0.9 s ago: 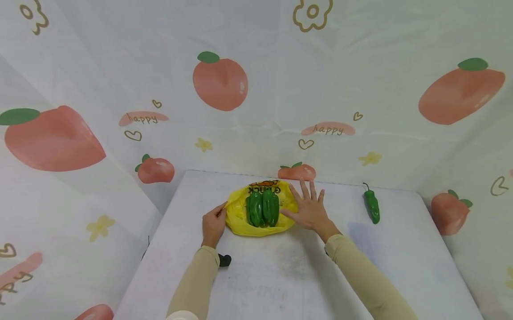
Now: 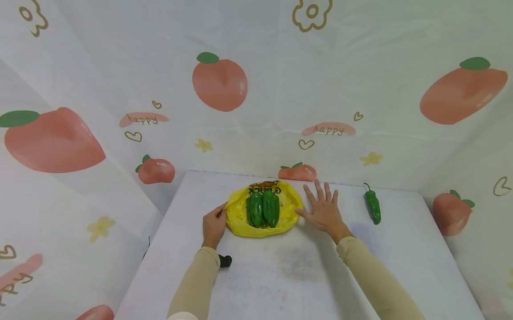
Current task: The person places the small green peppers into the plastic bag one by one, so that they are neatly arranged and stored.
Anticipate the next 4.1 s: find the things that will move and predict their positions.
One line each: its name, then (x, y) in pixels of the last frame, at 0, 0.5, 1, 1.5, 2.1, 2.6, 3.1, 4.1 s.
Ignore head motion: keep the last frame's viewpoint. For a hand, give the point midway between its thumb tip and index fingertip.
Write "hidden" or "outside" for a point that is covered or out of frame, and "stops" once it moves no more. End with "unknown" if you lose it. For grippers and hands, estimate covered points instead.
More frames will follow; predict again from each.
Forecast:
right hand: (300, 200) (313, 200) (328, 201) (343, 198) (361, 198) (367, 201) (375, 199) (374, 204)

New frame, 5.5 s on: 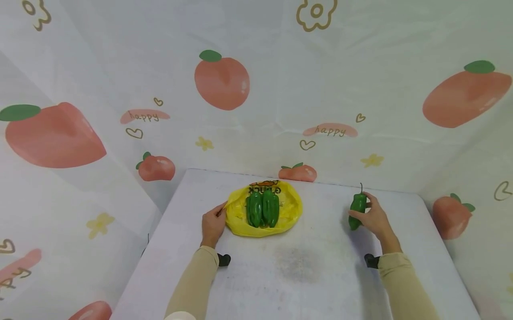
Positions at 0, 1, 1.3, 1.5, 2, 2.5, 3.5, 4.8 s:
small green pepper: (357, 211) (341, 206) (336, 206) (332, 204) (317, 202) (304, 200) (278, 200) (263, 204)
right hand: (357, 204) (341, 193) (335, 192) (332, 190) (317, 189) (304, 187) (277, 188) (261, 191)

